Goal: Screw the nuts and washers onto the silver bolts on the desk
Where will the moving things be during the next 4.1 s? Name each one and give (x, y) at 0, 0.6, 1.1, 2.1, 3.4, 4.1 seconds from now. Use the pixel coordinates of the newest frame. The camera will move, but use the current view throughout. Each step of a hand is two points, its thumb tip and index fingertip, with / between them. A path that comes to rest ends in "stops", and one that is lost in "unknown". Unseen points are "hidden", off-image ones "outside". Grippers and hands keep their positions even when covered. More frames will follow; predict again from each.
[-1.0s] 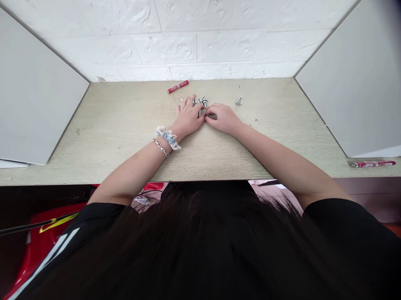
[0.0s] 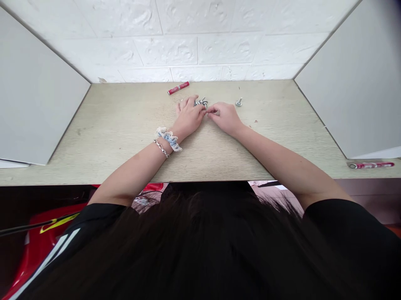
silver bolt: (206, 111) (210, 102) (209, 105) hidden (204, 115) (228, 113)
left hand: (204, 112)/(206, 112) (208, 113)/(205, 117) (207, 118)/(208, 122) (201, 104)/(197, 114) (209, 125)/(201, 92) (219, 128)/(220, 122)
right hand: (208, 113)/(204, 114) (212, 102)/(207, 103) (212, 105)/(206, 106) (210, 117)/(209, 116) (206, 109)/(205, 114) (229, 106)/(231, 111)

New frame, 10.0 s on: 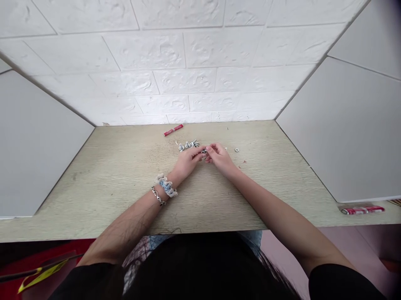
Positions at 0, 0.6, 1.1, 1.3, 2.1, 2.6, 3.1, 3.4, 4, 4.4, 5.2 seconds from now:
left hand: (203, 154)/(209, 149) (205, 155)/(209, 148) (205, 154)/(209, 153) (206, 155)/(209, 151) (205, 153)/(207, 149) (205, 154)/(201, 159) (204, 153)/(203, 155) (203, 155)/(207, 149) (203, 155)/(202, 152) (202, 156)/(204, 152) (203, 154)/(203, 157)
right hand: (204, 145)/(207, 150) (205, 143)/(213, 159) (204, 147)/(206, 159) (205, 144)/(208, 158) (201, 148)/(203, 157) (200, 148)/(202, 159) (200, 151)/(202, 154) (202, 149)/(201, 152) (201, 149)/(205, 154) (202, 145)/(208, 158) (199, 150)/(203, 158)

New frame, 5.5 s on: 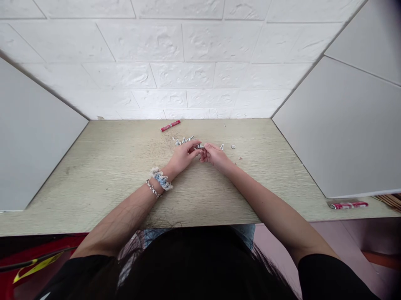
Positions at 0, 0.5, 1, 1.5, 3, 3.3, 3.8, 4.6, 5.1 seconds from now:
right hand: (199, 141)/(201, 151) (197, 142)/(199, 153) (198, 146)/(199, 147) (200, 140)/(202, 155) (218, 131)/(217, 153) (202, 144)/(196, 147) (205, 143)/(198, 149) (205, 142)/(205, 158) (207, 141)/(200, 150)

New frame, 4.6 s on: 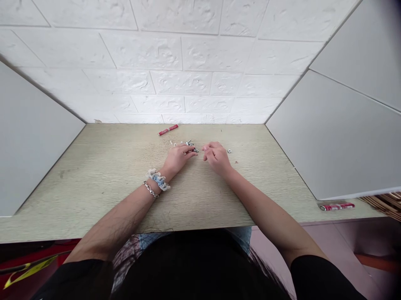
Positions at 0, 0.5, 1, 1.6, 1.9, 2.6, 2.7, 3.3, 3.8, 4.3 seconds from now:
right hand: (203, 146)/(202, 162) (204, 145)/(198, 154) (203, 147)/(196, 149) (200, 148)/(195, 152) (208, 143)/(202, 155) (199, 155)/(193, 148) (199, 154)/(193, 151) (199, 155)/(193, 151) (203, 155)/(196, 147) (199, 154)/(196, 153)

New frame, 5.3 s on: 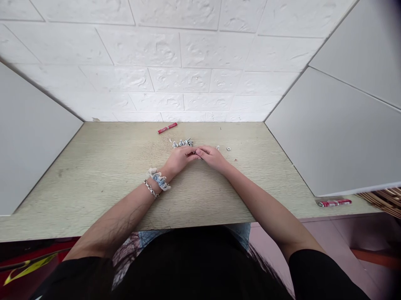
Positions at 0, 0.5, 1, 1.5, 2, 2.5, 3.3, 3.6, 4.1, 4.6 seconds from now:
small silver nut: hidden hidden hidden (202, 158) (202, 158) (202, 158) (200, 148) stops
silver bolt: hidden hidden hidden hidden (180, 145) (187, 144) (197, 148) stops
left hand: (200, 156)/(199, 154) (196, 155)/(197, 153) (198, 152)/(196, 151) (185, 137)/(188, 146) (186, 143)/(187, 142) (188, 144)/(189, 146) (194, 149)/(197, 147) (198, 152)/(199, 147) (199, 154)/(199, 150) (199, 153)/(196, 157)
right hand: (195, 151)/(192, 156) (198, 154)/(192, 155) (198, 152)/(193, 150) (205, 149)/(204, 150) (213, 150)/(212, 152) (204, 149)/(202, 146) (200, 146)/(200, 155) (200, 146)/(199, 155) (198, 143)/(202, 156) (198, 144)/(201, 158)

